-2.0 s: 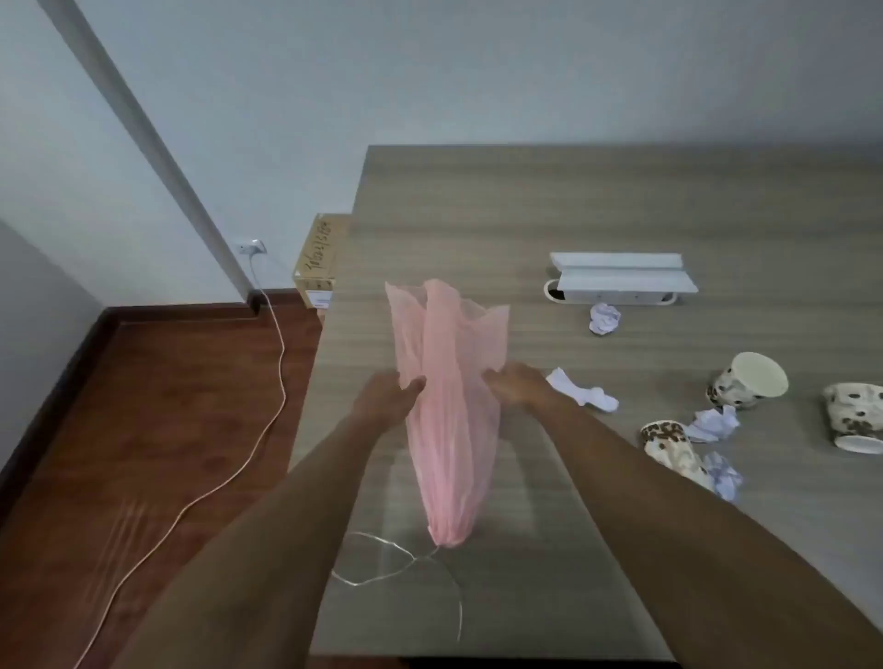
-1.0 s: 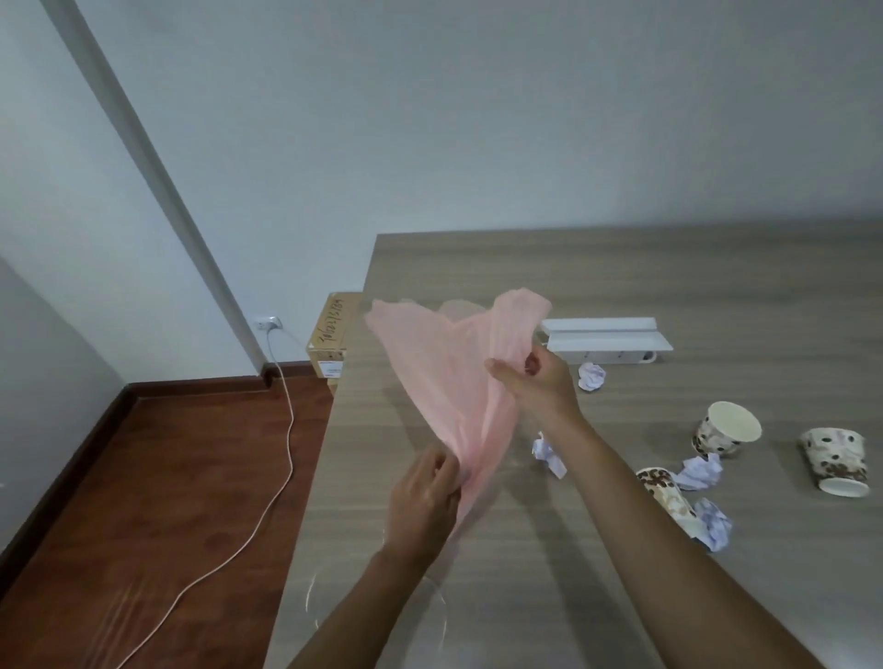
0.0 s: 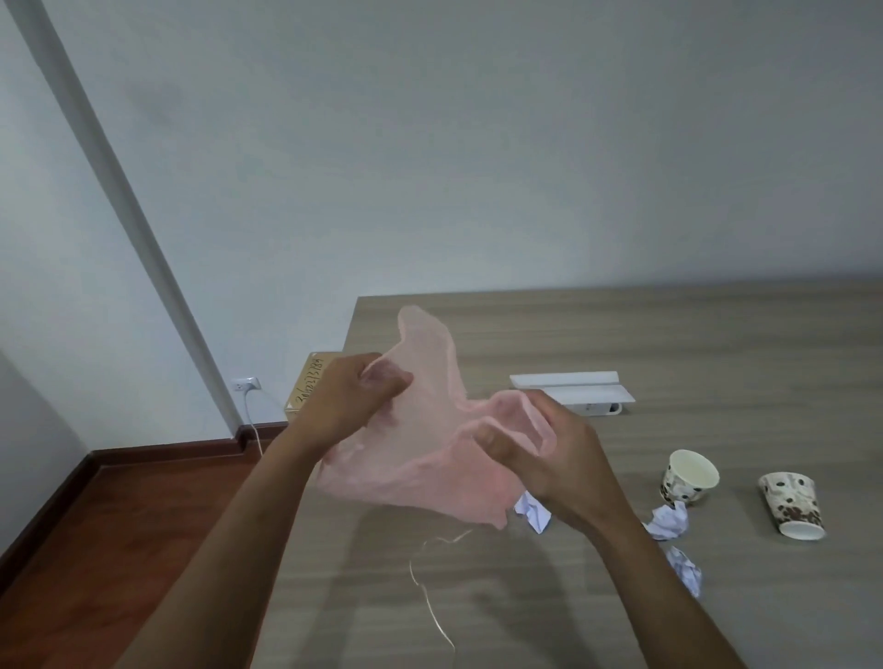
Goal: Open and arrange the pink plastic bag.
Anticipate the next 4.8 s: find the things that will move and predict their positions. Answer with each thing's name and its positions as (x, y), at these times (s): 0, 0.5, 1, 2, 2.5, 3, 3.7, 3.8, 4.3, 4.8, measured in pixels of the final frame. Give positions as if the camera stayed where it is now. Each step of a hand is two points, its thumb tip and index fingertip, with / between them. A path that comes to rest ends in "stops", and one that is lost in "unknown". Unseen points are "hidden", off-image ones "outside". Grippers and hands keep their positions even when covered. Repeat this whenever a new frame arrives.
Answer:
pink plastic bag: (428, 441) (374, 386) (459, 446) (455, 494) (457, 506) (409, 459) (411, 459) (425, 457) (495, 486) (485, 497)
right hand: (481, 431)/(492, 411) (564, 383)/(554, 382) (598, 374)/(576, 382) (526, 410)/(545, 409) (500, 448)/(516, 463) (553, 435)/(554, 427) (577, 412)/(577, 420) (598, 405)/(580, 415) (594, 414)/(603, 449) (638, 481)/(595, 461)

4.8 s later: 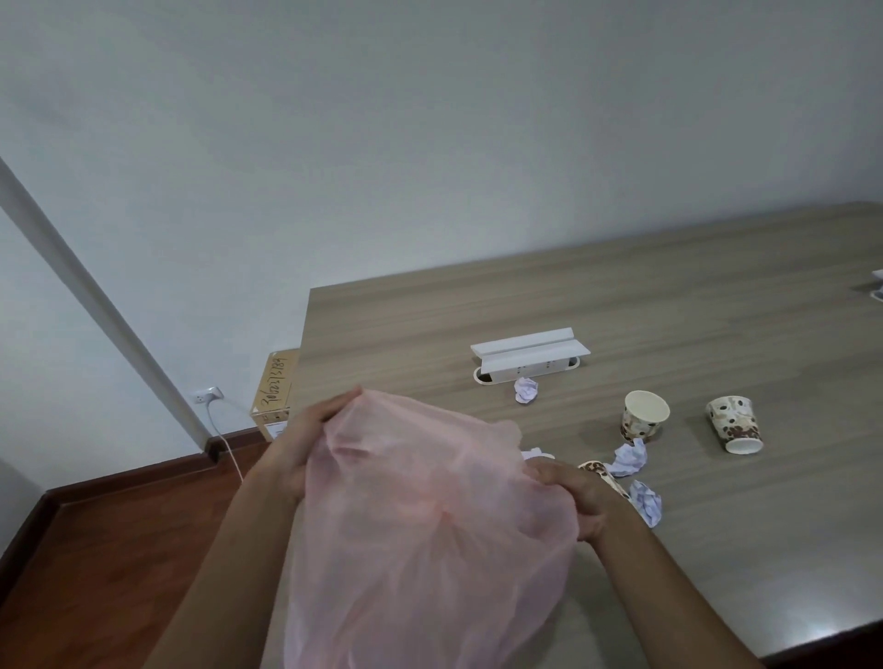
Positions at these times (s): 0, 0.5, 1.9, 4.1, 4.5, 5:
pink plastic bag: (428, 531) (445, 512) (440, 543) (465, 609) (448, 594) (471, 614)
left hand: (368, 391)/(387, 413) (411, 467)/(387, 411) (365, 572)/(361, 527) (432, 598)/(435, 492) (361, 600)/(387, 538) (446, 556)/(428, 529)
right hand: (529, 487)/(510, 485) (526, 429)/(517, 417) (505, 552)/(540, 504) (465, 591)/(463, 580) (529, 591)/(502, 539) (514, 652)/(466, 608)

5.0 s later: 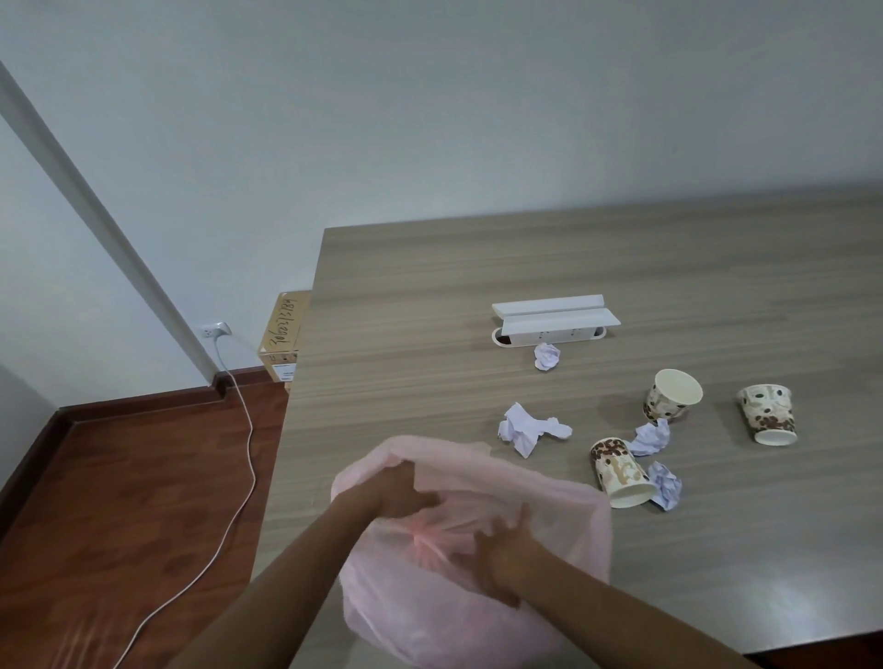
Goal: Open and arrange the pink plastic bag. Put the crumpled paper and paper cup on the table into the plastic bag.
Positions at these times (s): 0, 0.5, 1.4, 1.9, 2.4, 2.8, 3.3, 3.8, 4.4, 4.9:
pink plastic bag: (462, 552) (442, 549) (457, 526) (453, 543) (472, 530) (458, 490) (427, 465) (425, 447) (514, 499) (585, 505)
long crumpled white paper: (528, 429) (528, 429) (536, 406) (535, 417) (538, 372) (438, 484) (518, 521) stops
patterned paper cup: (621, 472) (621, 472) (621, 472) (621, 472) (621, 472) (621, 472) (568, 429) (546, 411) (531, 452) (508, 445)
left hand: (444, 496)/(426, 467) (451, 459)/(456, 429) (388, 424)/(394, 417) (386, 440)/(393, 435) (389, 431)/(388, 436) (385, 420)/(388, 425) (345, 410)/(344, 412) (344, 391)/(338, 395) (449, 404)/(447, 407) (480, 404)/(481, 414)
right hand: (500, 591)/(456, 544) (446, 604)/(434, 530) (518, 420)/(536, 392) (539, 424)/(547, 431) (544, 368)/(554, 371) (446, 463)/(450, 446) (516, 385)/(519, 382) (531, 414)/(552, 418) (534, 439)/(552, 443) (632, 391)/(627, 392)

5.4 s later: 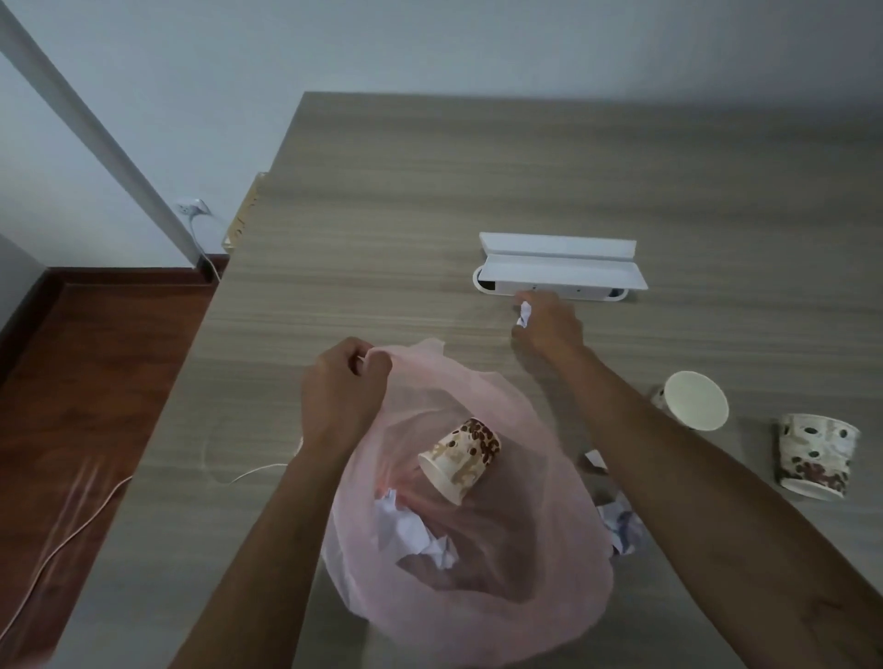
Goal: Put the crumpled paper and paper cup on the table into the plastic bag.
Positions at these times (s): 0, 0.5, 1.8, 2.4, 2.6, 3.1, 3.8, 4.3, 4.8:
pink plastic bag: (466, 503) (476, 456) (417, 404) (440, 414) (447, 428) (452, 452) (469, 452) (482, 454) (501, 476)
small crumpled paper ball: (524, 314) (548, 347) (428, 440) stops
crumpled white paper ball: (620, 526) (620, 526) (530, 429) (574, 382) (482, 395) (448, 461) stops
crumpled white paper: (596, 458) (596, 458) (596, 458) (596, 458) (596, 458) (593, 463) (589, 472) (457, 421) (610, 437)
left hand: (374, 354)/(384, 367) (405, 336)/(412, 348) (358, 368)/(361, 373) (376, 366)/(379, 369) (393, 375)/(395, 380) (385, 412)/(388, 415) (401, 402)/(400, 404) (419, 389)/(421, 395) (383, 419)/(388, 426)
right hand: (519, 329)/(515, 314) (545, 350)/(547, 340) (503, 424)/(506, 405) (543, 380)/(564, 363) (454, 407)/(472, 377) (548, 402)/(541, 411) (581, 466)/(592, 467) (465, 425)/(474, 411) (617, 441)/(614, 417)

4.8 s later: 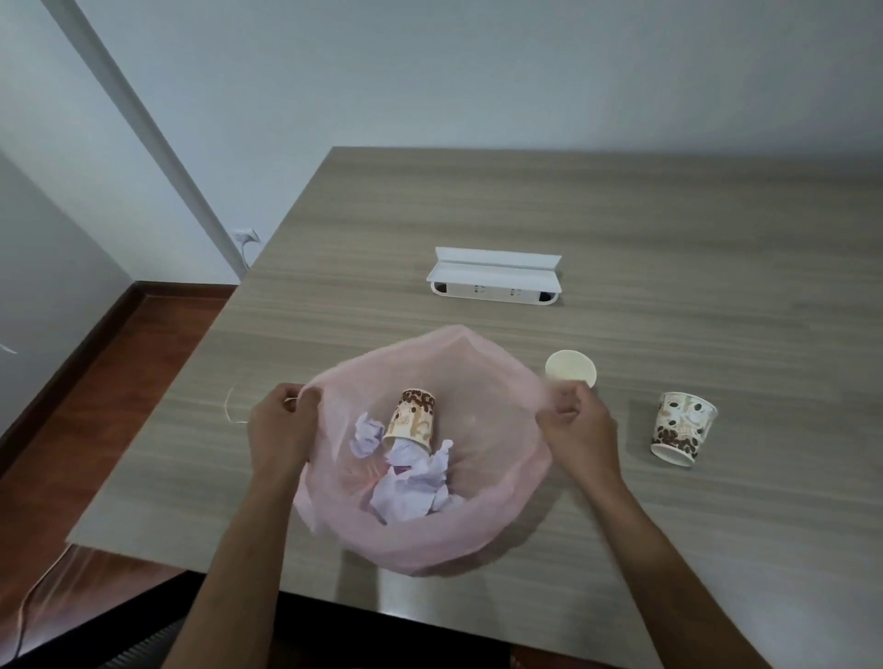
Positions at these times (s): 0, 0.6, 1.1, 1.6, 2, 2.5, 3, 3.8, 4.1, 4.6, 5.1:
pink plastic bag: (428, 450) (407, 456) (466, 437) (481, 425) (474, 421) (464, 427) (473, 426) (522, 431) (528, 407) (537, 377) (544, 376)
patterned paper cup: (411, 419) (411, 419) (411, 419) (411, 419) (411, 419) (411, 419) (411, 419) (411, 419) (517, 373) (533, 344) (544, 349)
small crumpled paper ball: (366, 436) (366, 436) (366, 436) (366, 436) (366, 436) (366, 436) (366, 436) (366, 436) (484, 381) (507, 349) (518, 355)
crumpled white paper: (436, 466) (436, 466) (436, 466) (436, 466) (436, 466) (436, 466) (436, 466) (436, 466) (541, 434) (571, 387) (579, 393)
patterned paper cup: (570, 374) (570, 374) (561, 354) (528, 324) (473, 375) (473, 375) (473, 375) (473, 375) (581, 394) (584, 395) (577, 413)
dented patterned paper cup: (683, 428) (683, 428) (683, 428) (683, 428) (683, 428) (594, 367) (566, 319) (458, 452) (469, 442) (502, 416) (504, 415)
left hand: (309, 390)/(316, 398) (282, 402)/(289, 408) (361, 374)/(366, 377) (400, 352)/(403, 355) (408, 348)/(408, 353) (398, 341)/(401, 344) (385, 334)/(391, 340) (448, 337)/(452, 342) (431, 323)/(433, 331) stops
right hand: (546, 417)/(546, 393) (501, 404)/(502, 405) (544, 379)/(565, 340) (497, 350)/(526, 323) (523, 351)/(532, 334) (577, 377)/(610, 353) (580, 333)/(605, 307) (610, 434)/(637, 411) (639, 387)/(641, 386) (654, 339)/(652, 335) (667, 330)/(663, 327)

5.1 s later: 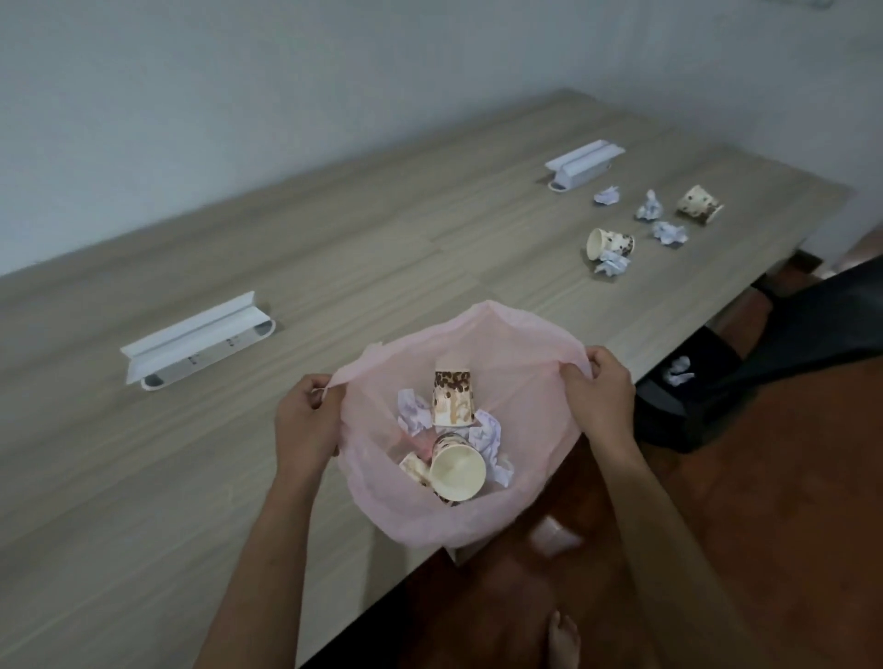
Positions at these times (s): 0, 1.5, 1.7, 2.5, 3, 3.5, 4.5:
pink plastic bag: (458, 423) (661, 549) (828, 612) outside outside outside outside
patterned paper cup: (453, 397) (633, 491) outside stops
small crumpled paper ball: (414, 411) (598, 480) outside stops
crumpled white paper: (487, 439) (650, 569) outside outside outside outside hidden
patterned paper cup: (457, 469) (585, 547) outside stops
dented patterned paper cup: (417, 470) hidden hidden outside outside outside hidden
crumpled white paper: (611, 263) (611, 263) outside outside outside stops
patterned paper cup: (610, 244) (610, 244) (610, 244) (610, 244) (610, 244) outside outside
left hand: (338, 384)/(345, 390) (601, 392)/(600, 395) (771, 435)/(773, 440) outside outside outside outside
right hand: (570, 363)/(568, 361) outside/(876, 624) outside outside outside outside outside

